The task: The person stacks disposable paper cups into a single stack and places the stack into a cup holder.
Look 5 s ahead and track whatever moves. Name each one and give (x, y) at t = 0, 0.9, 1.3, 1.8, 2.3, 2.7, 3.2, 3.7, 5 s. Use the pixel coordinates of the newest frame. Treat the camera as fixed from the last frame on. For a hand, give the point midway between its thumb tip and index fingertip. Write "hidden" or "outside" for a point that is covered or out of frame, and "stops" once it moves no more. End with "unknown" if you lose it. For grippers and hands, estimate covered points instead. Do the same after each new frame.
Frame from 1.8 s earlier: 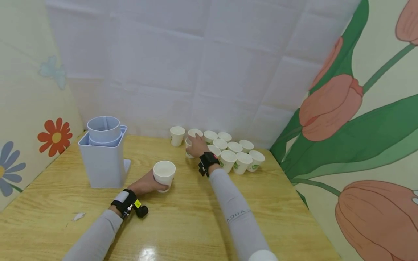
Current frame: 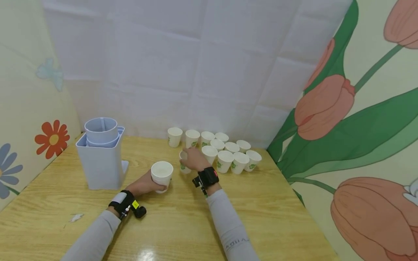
white paper cup with green logo: (185, 162) (187, 173) (187, 168) (187, 155) (179, 151) (171, 159) (167, 163) (164, 165) (161, 170)
right hand: (190, 155) (191, 165) (192, 159) (192, 148) (187, 144) (178, 153) (172, 157) (167, 162) (163, 169)

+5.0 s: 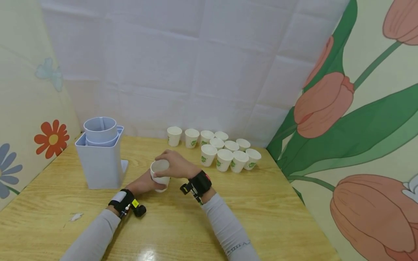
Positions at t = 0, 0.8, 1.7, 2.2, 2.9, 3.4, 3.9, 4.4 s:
white paper cup with green logo: (174, 136) (174, 136) (173, 140) (173, 141) (173, 143) (174, 149) (178, 155) (181, 163)
right hand: (162, 168) (166, 145) (176, 131) unknown

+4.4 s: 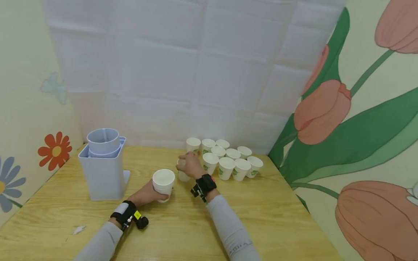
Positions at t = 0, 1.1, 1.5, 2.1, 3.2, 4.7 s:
white paper cup with green logo: (183, 171) (191, 181) (187, 171) (171, 168) (165, 173) (162, 177)
right hand: (186, 162) (191, 164) (191, 156) (181, 156) (166, 168) (162, 176)

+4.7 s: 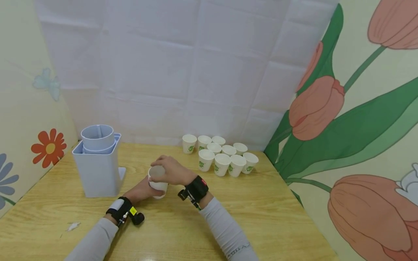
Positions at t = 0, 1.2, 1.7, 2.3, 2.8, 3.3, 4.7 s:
white paper cup with green logo: (189, 144) (189, 144) (185, 143) (184, 145) (184, 145) (179, 147) (179, 158)
right hand: (158, 173) (183, 139) (192, 138) (191, 142) (190, 143) (186, 145) (185, 155)

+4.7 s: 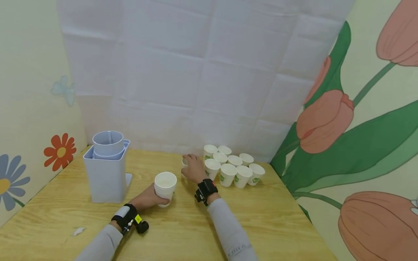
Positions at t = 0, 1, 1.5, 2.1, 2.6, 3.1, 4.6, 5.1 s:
white paper cup with green logo: (186, 166) (187, 181) (188, 181) (180, 161) (169, 173) (165, 176) hidden hidden
right hand: (191, 163) (190, 175) (190, 172) (187, 153) (172, 168) (165, 172) (201, 159) (209, 164)

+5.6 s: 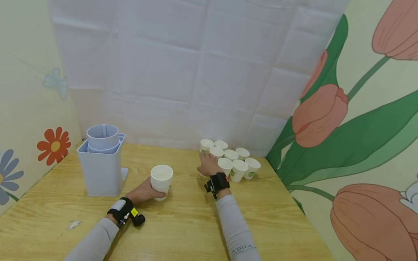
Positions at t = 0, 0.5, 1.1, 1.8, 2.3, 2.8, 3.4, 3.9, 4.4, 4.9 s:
white paper cup with green logo: (204, 170) (202, 171) (199, 174) (190, 172) (184, 158) (175, 151) (168, 160) (165, 165) (162, 169) (160, 172)
right hand: (207, 160) (205, 162) (202, 167) (195, 162) (194, 147) (190, 142) (179, 150) (171, 158) (164, 164) (161, 168)

